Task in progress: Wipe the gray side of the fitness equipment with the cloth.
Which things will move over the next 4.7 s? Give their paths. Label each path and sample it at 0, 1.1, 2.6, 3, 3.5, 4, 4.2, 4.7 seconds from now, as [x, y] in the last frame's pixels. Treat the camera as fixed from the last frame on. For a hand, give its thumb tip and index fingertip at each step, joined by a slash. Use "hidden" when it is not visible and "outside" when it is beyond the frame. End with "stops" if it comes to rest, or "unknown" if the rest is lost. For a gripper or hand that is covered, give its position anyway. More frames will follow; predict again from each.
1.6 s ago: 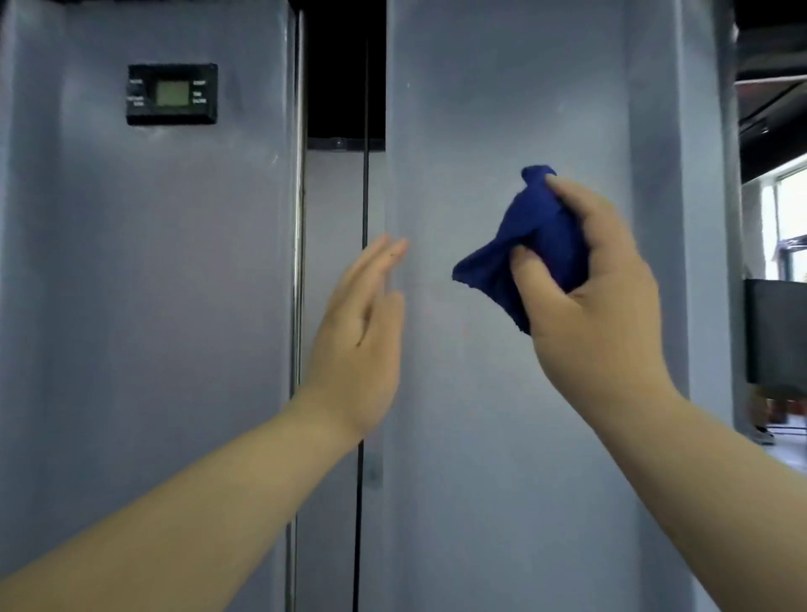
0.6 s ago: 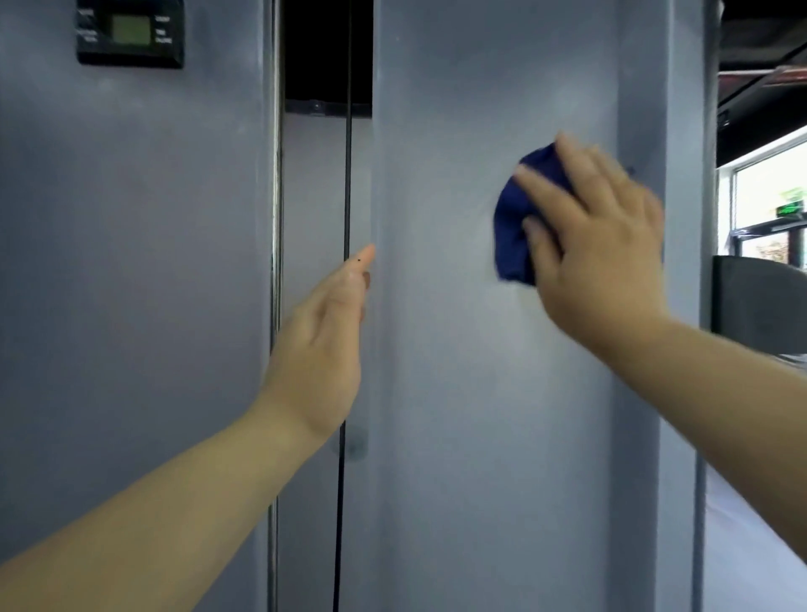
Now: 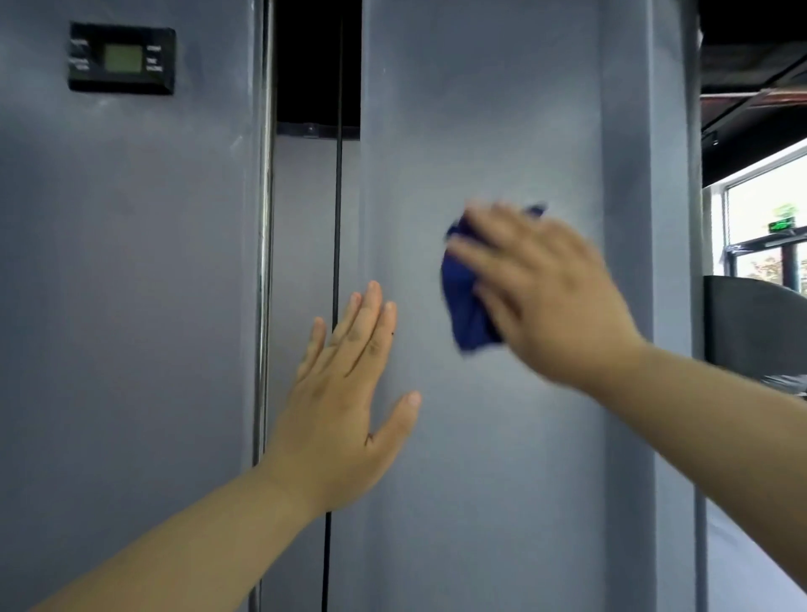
blue cloth: [483, 275] [542, 335] [494, 501] [436, 469] [343, 407] [197, 436] [201, 468] [195, 580]
left hand: [411, 383]/[392, 297] [421, 389]/[386, 306] [300, 479]/[298, 386] [299, 473]/[297, 385] [290, 485]/[270, 383] [162, 419]/[173, 415] [170, 501]/[210, 449] outside/[228, 566]
right hand: [485, 274]/[460, 234] [546, 343]/[530, 289] [495, 506]/[466, 443] [445, 467]/[413, 418] [356, 414]/[342, 355] [218, 398]/[214, 338] [204, 377]/[200, 314] [182, 365]/[173, 312]

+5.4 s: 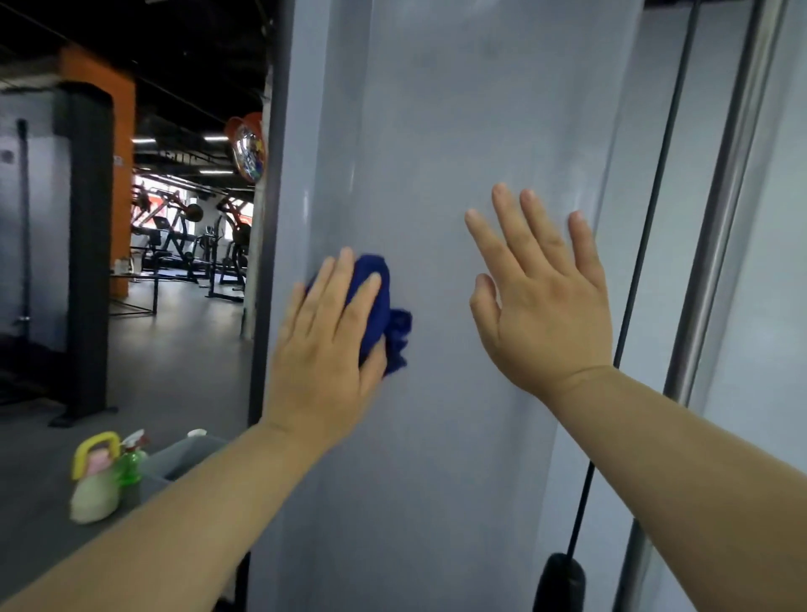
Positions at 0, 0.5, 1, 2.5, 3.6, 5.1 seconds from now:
blue cloth: [369, 313] [376, 329] [439, 329] outside outside [724, 505]
left hand: [377, 332]/[367, 268] [384, 348]/[379, 285] [444, 339]/[451, 286] [800, 509]/outside outside [695, 518]/[753, 510]
right hand: [486, 271]/[482, 204] [488, 294]/[489, 224] [540, 325]/[519, 258] outside outside outside

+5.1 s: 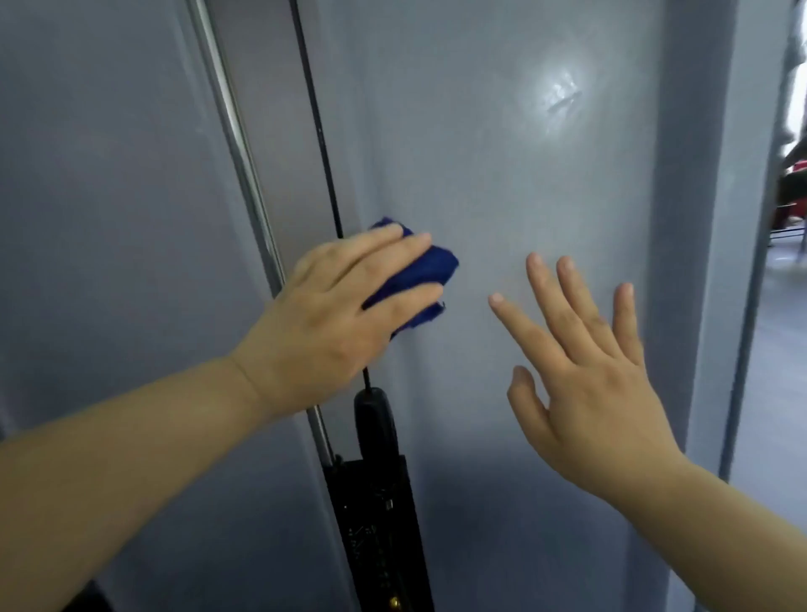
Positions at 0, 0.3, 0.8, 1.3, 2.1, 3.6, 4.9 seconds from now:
blue cloth: [406, 271] [196, 295] [65, 310] [47, 345] [143, 346] [121, 458] [279, 486]
left hand: [391, 294]/[424, 265] [201, 324]/[224, 280] [80, 324]/[57, 265] [70, 359]/[21, 301] [110, 367]/[77, 281] [43, 528]/[43, 454] [132, 507]/[158, 428]
right hand: [525, 362]/[500, 289] [351, 361]/[304, 281] [235, 336]/[194, 271] [199, 356]/[158, 296] [169, 361]/[127, 281] [135, 456]/[115, 453] [317, 523]/[247, 517]

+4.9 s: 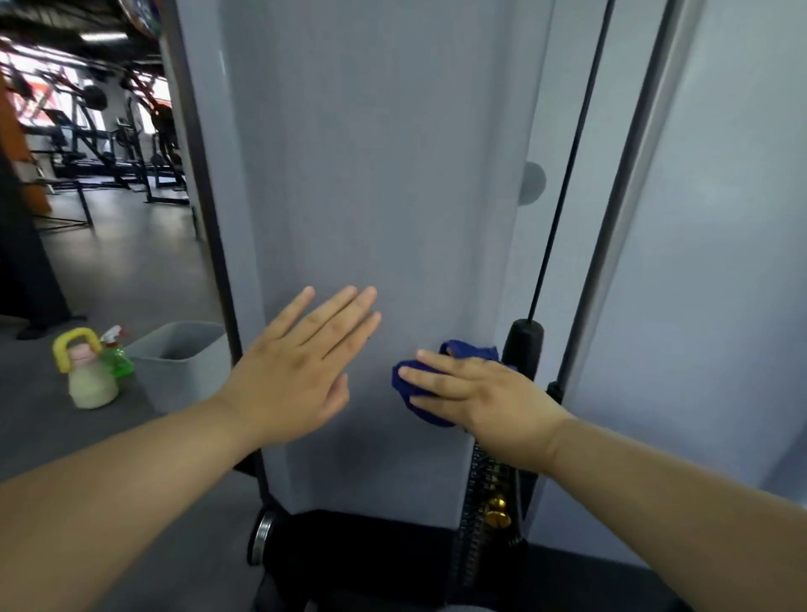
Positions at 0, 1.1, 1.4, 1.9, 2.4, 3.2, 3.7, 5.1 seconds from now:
blue cloth: [441, 382] [719, 356] [702, 264] [767, 275] outside [770, 361] [752, 387] [597, 389]
left hand: [339, 366]/[368, 305] [694, 368]/[681, 351] [680, 286]/[695, 264] [770, 290]/[801, 276] outside [775, 371]/[783, 369] [753, 392]/[766, 386] [594, 401]/[617, 389]
right hand: [468, 421]/[417, 400] [721, 371]/[753, 350] outside outside outside outside outside [665, 435]/[681, 376]

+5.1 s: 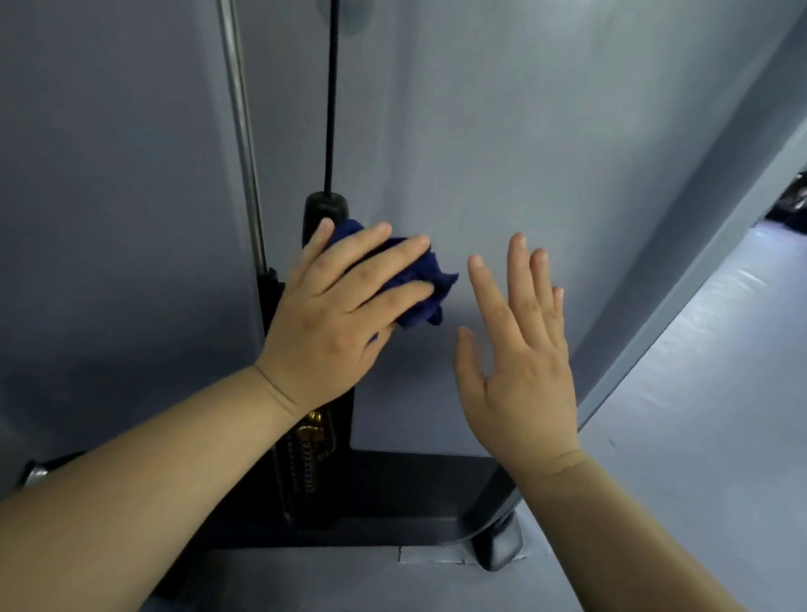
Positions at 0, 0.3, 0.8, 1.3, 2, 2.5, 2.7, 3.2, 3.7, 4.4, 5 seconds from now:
blue cloth: [397, 275] [376, 348] [224, 362] [152, 375] outside outside [84, 418] [110, 432] [151, 466] [243, 402] [322, 409]
left hand: [394, 290]/[421, 273] [368, 361]/[392, 360] [207, 368]/[248, 364] [131, 381]/[179, 367] outside [4, 324]/[39, 303] [70, 410]/[109, 407] [99, 423]/[125, 417] [130, 456]/[160, 456] [230, 395]/[254, 391] [314, 405]/[331, 410]
right hand: [470, 325]/[486, 252] [449, 329]/[457, 254] [283, 295]/[235, 213] [234, 271]/[156, 191] [166, 335]/[95, 262] [192, 375]/[129, 323] [195, 380]/[128, 327] [201, 387]/[142, 338] [249, 384]/[188, 340] [360, 381]/[314, 326] [459, 418]/[430, 346]

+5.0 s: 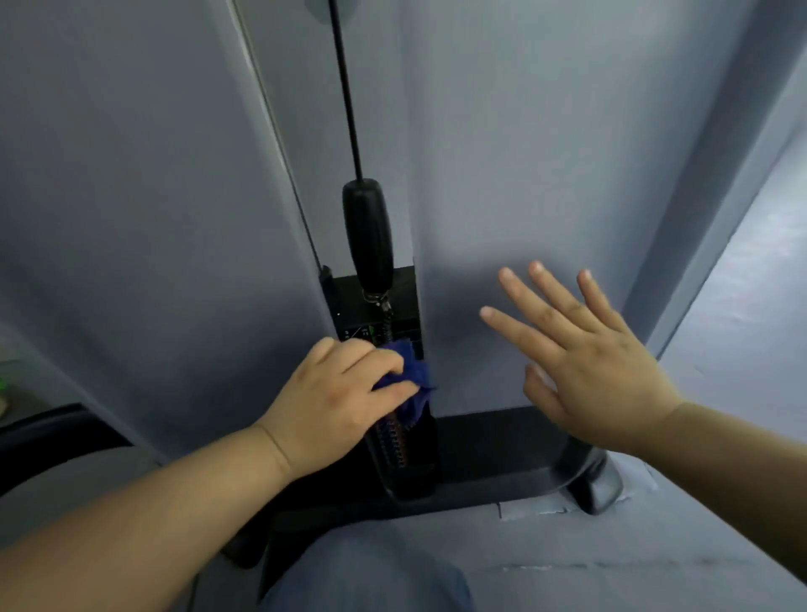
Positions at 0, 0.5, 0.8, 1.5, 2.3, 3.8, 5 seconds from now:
blue cloth: [401, 379] [566, 333] [578, 289] [473, 397] [477, 376] [587, 346] [551, 415]
left hand: [393, 376]/[408, 378] [538, 359]/[542, 333] [471, 318]/[483, 299] [403, 355]/[422, 292] [409, 336]/[424, 289] [474, 328]/[510, 278] [456, 377]/[497, 332]
right hand: [532, 361]/[488, 298] [570, 337]/[536, 293] [564, 311]/[547, 268] [476, 410]/[460, 395] [480, 387]/[471, 366] [590, 358]/[600, 316] [561, 431]/[546, 404]

